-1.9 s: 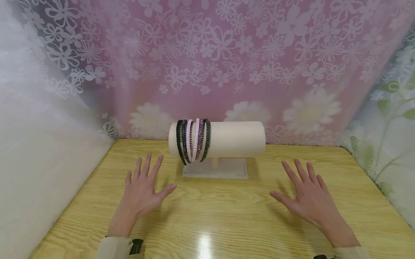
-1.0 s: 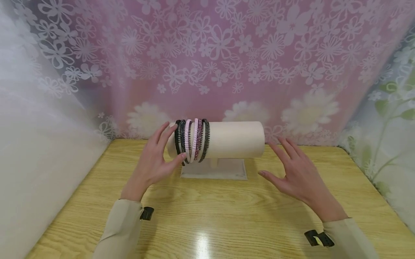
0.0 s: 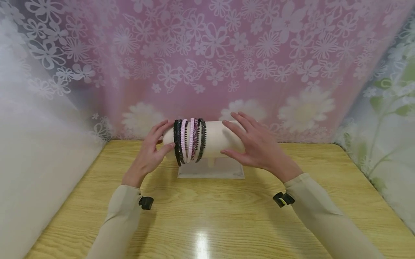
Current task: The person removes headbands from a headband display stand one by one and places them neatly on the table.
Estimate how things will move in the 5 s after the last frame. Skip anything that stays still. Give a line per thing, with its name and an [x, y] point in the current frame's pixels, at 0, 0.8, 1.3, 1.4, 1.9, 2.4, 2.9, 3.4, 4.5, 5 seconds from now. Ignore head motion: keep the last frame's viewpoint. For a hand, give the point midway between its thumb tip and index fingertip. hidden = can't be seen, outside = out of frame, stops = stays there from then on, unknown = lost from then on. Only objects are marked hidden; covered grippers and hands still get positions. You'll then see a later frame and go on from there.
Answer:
right hand: [227, 138] [207, 131] [205, 131] [205, 131] [204, 132] [205, 132] [205, 133] [207, 133] [210, 133] [211, 133]

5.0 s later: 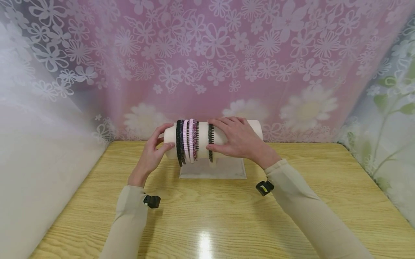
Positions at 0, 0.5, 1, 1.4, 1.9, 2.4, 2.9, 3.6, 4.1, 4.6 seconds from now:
black toothed headband: [211, 140] [213, 140] [216, 140] [217, 140] [219, 139] [222, 139] [225, 139] [228, 139] [230, 138] [234, 138]

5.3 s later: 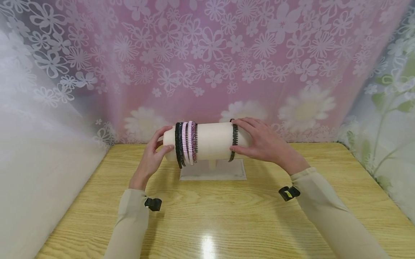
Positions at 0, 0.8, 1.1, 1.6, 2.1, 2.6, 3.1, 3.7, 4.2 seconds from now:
black toothed headband: [235, 140] [240, 139] [242, 139] [246, 139] [249, 139] [252, 138] [255, 138] [258, 138] [259, 137]
right hand: [236, 136] [241, 136] [243, 135] [247, 135] [250, 135] [252, 135] [255, 134] [257, 133] [259, 134]

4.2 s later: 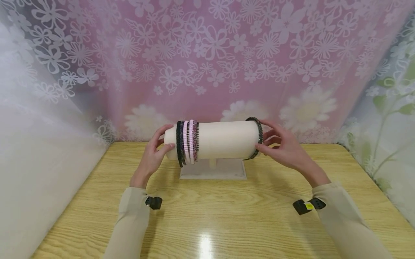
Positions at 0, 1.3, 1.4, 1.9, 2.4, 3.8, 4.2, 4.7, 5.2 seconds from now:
black toothed headband: [260, 137] [265, 137] [266, 137] [268, 137] [274, 137] [298, 144] [305, 147] [313, 151] [319, 153]
right hand: [261, 134] [268, 136] [269, 136] [271, 136] [279, 137] [304, 146] [311, 151] [317, 156] [322, 160]

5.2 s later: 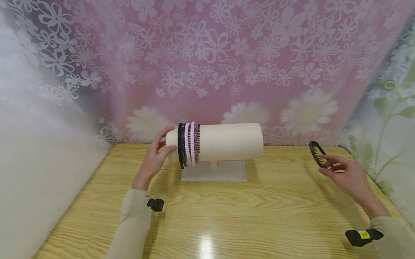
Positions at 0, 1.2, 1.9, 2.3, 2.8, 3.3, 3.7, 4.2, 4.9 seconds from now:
black toothed headband: [320, 155] [324, 158] [330, 159] stops
right hand: [323, 162] [328, 167] [334, 171] [335, 170] [335, 169] [333, 162] [328, 159] [319, 153] [308, 149]

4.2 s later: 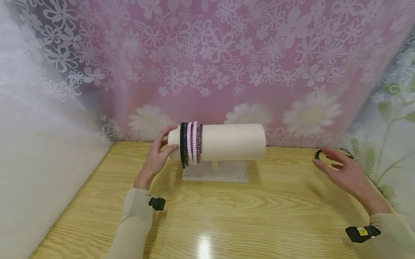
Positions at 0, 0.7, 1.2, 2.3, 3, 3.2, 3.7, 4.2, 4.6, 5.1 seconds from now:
right hand: [321, 155] [310, 152] [304, 150] [291, 146] [282, 143] [279, 142] [270, 141] [262, 139] [256, 136] [249, 135]

